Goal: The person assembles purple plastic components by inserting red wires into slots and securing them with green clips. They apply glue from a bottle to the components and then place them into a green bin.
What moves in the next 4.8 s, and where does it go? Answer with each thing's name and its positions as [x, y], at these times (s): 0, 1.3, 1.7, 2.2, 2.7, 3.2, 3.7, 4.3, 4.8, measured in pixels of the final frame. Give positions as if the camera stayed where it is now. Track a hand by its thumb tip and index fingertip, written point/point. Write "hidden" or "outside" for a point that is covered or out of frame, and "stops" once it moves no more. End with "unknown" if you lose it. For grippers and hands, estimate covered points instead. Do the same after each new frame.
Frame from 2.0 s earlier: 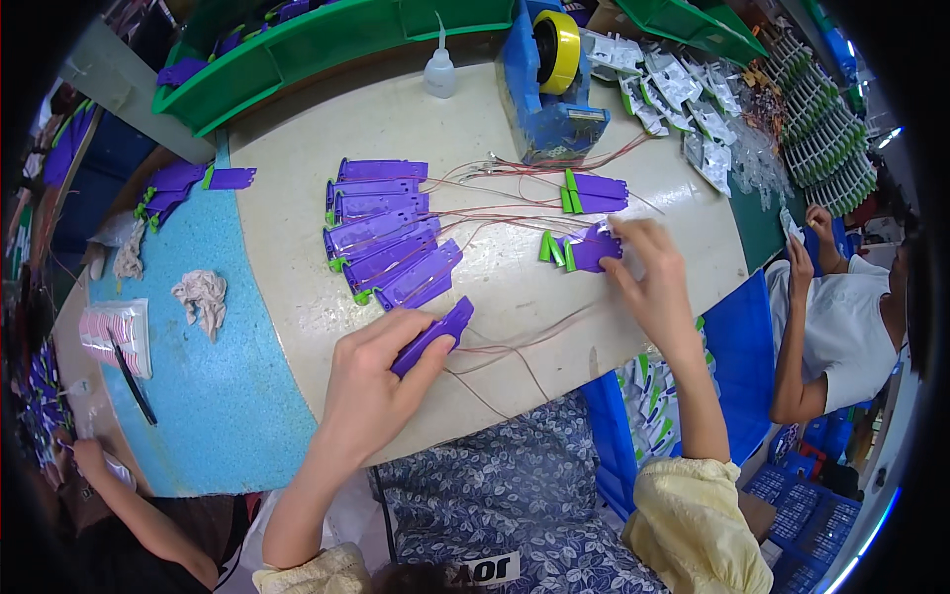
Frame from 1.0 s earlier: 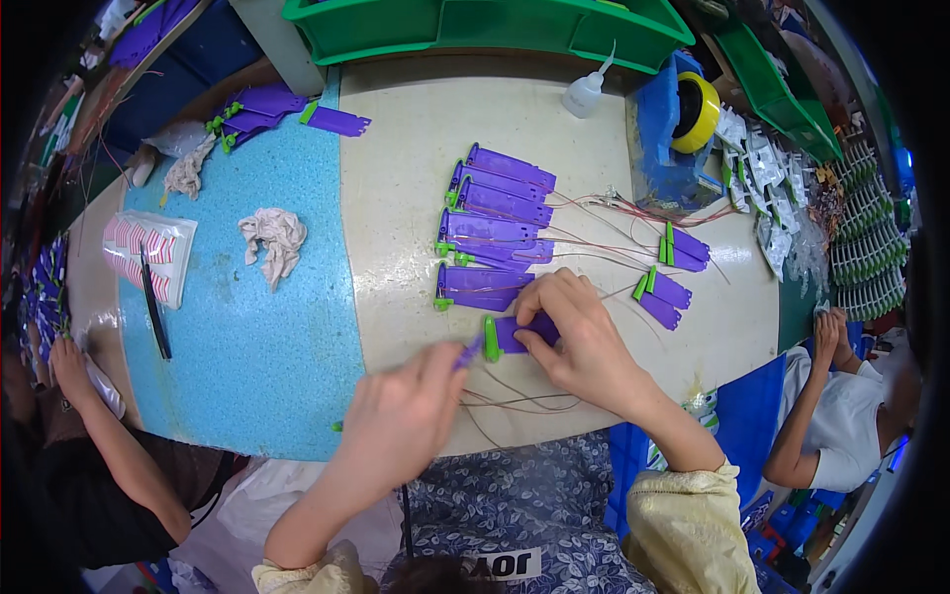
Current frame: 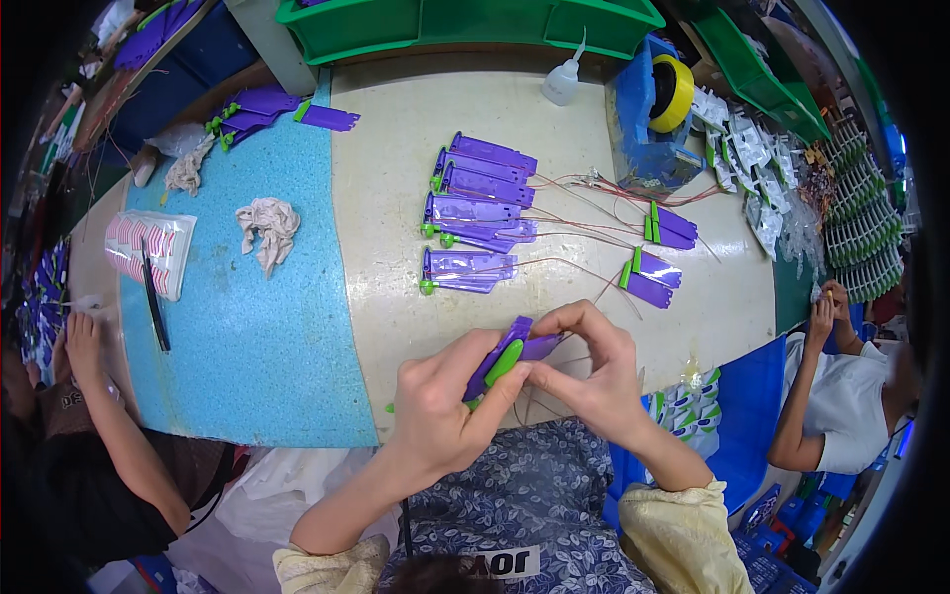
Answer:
stack of purple and green wired parts: [487, 361] [427, 338] [406, 384] [406, 361] [471, 346] [495, 363] [459, 381] [399, 352] [351, 387]
purple plate with red wire: [468, 269] [468, 269] [468, 269] [492, 293] [515, 332] [528, 353] hidden hidden hidden
purple plate with red wire: [473, 214] [473, 214] [473, 214] [473, 214] [473, 214] [473, 214] [473, 214] [491, 314] [488, 322]
purple cover with green tip: [658, 269] [659, 268] [564, 290] [490, 293] [510, 334] [522, 351] [486, 347] hidden hidden
purple cover with green tip: [647, 288] [647, 288] [647, 288] [647, 288] [647, 288] [647, 288] [647, 288] [652, 289] [479, 309]
left hand: [520, 368]/[508, 343] [438, 344]/[434, 322] [440, 395]/[439, 375] [443, 359]/[441, 334] [502, 351]/[492, 312] [522, 372]/[522, 337] [491, 338]/[502, 354] [434, 363]/[424, 346] [434, 398]/[436, 378]
right hand: [525, 362]/[545, 335] [658, 295]/[667, 268] [581, 297]/[580, 271] [481, 324]/[499, 285] [506, 355]/[521, 324] [568, 338]/[574, 320] [582, 326]/[588, 313] [650, 312]/[661, 290] [487, 309]/[481, 294]

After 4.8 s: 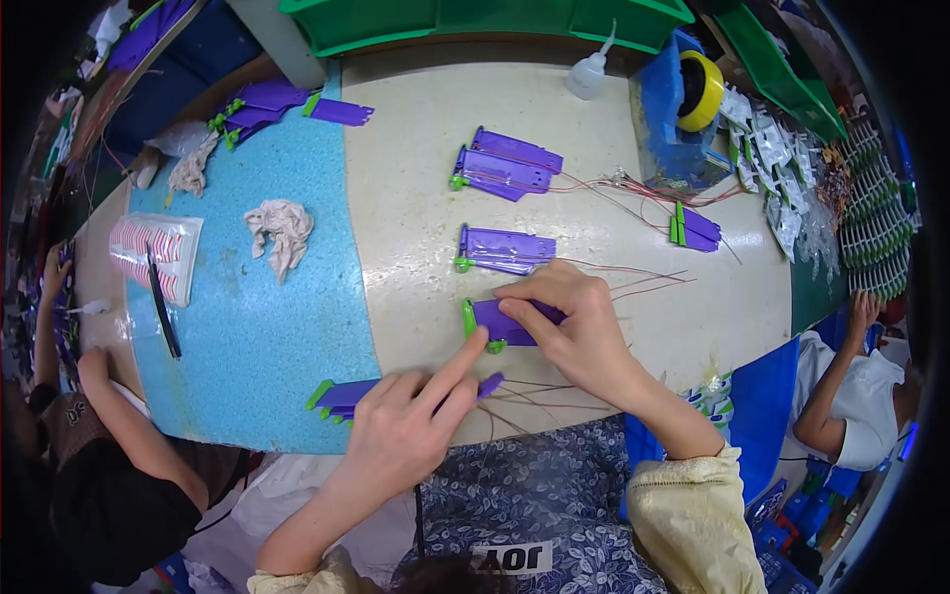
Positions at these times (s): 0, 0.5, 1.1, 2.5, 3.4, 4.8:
stack of purple and green wired parts: [371, 396] [400, 345] [451, 350] [438, 405] [403, 385] [472, 360]
purple plate with red wire: [516, 244] [516, 244] [516, 244] [508, 349] [535, 330] [532, 354]
purple cover with green tip: [506, 319] [507, 309] [486, 335] hidden hidden hidden
purple cover with green tip: [699, 224] [699, 224] [699, 224] [699, 224] [656, 284] [525, 350]
left hand: [456, 405]/[459, 387] [424, 345]/[417, 327] [492, 352]/[478, 321] [468, 412]/[459, 395] [489, 413]/[497, 389] [509, 363]/[504, 327]
right hand: [511, 315]/[504, 299] [519, 289]/[523, 287] [509, 339]/[510, 312] [537, 365]/[543, 302] [658, 288]/[658, 270] [533, 361]/[533, 335]

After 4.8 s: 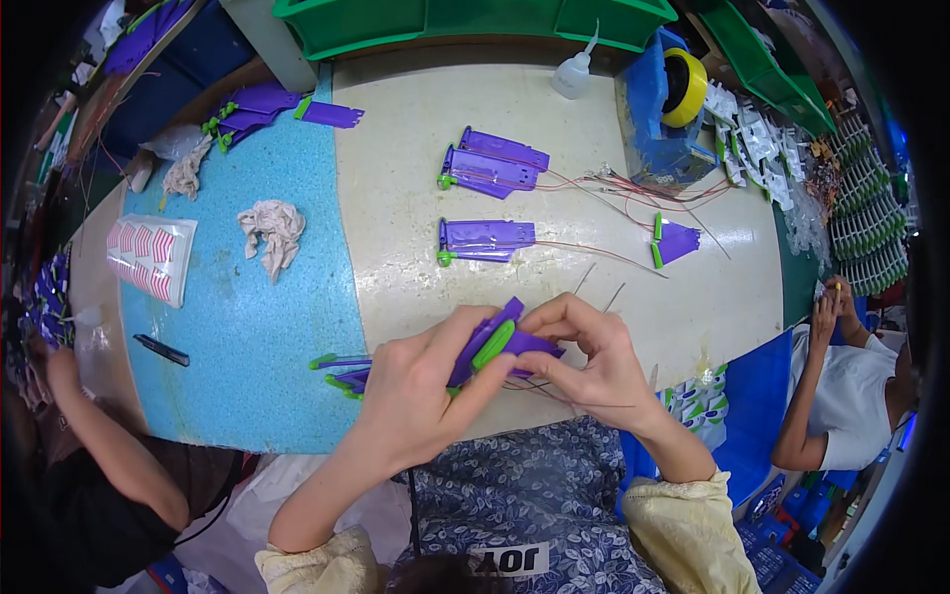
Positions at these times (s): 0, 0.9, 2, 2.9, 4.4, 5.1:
stack of purple and green wired parts: [463, 353] [458, 376] [410, 382] [430, 370] [410, 337] [391, 351]
purple plate with red wire: [487, 239] [487, 239] [547, 324] [538, 362] hidden hidden
purple plate with red wire: [490, 174] [490, 174] [490, 174] [490, 174] [512, 267] [514, 296]
purple cover with green tip: [515, 343] [482, 357] hidden hidden hidden hidden
purple cover with green tip: [675, 244] [675, 244] [546, 319] [533, 364] hidden hidden
purple cover with green tip: [680, 230] [680, 230] [680, 230] [680, 230] [680, 230] [510, 292]
left hand: [500, 356]/[493, 321] [496, 353]/[491, 363] [501, 395]/[503, 375] [531, 377]/[523, 340] [470, 358]/[463, 338] [485, 379]/[484, 357]
right hand: [524, 354]/[523, 328] [526, 406]/[527, 400] [563, 311]/[557, 291] [532, 370]/[539, 348] [594, 268]/[597, 227] [520, 286]/[512, 268]

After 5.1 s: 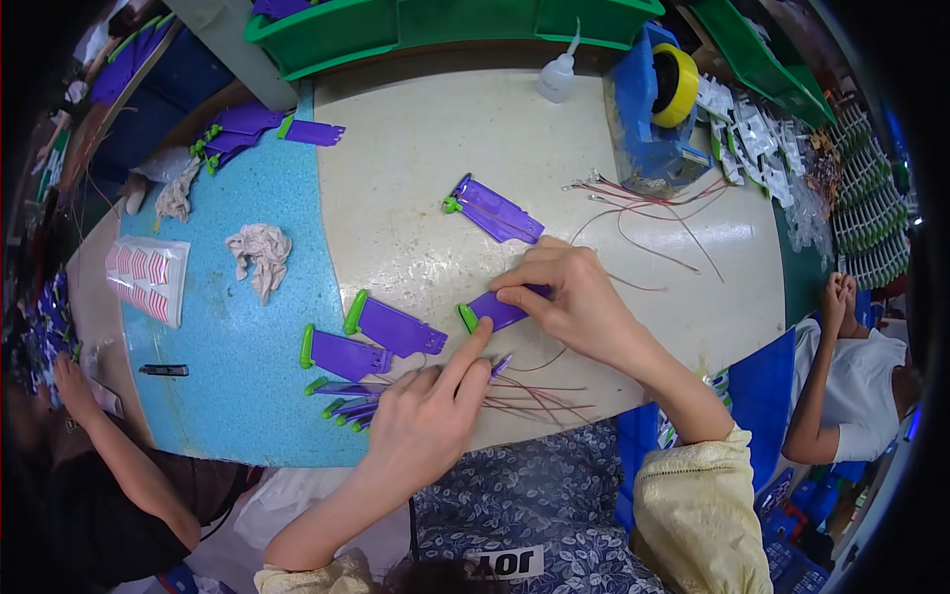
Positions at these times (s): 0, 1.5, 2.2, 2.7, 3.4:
stack of purple and green wired parts: [378, 371] [405, 370] [404, 351] [379, 346] [379, 346]
purple plate with red wire: [502, 312] [495, 358] hidden hidden hidden
purple cover with green tip: [496, 309] [495, 356] hidden hidden hidden
purple cover with green tip: hidden hidden hidden outside [299, 274]
left hand: [477, 393]/[474, 372] [511, 374]/[504, 361] [533, 349]/[513, 332] [439, 258]/[413, 212] [265, 260]/[266, 244]
right hand: [510, 300]/[501, 282] [554, 346]/[561, 315] [544, 169]/[549, 124] [307, 2]/outside [379, 28]/[384, 30]

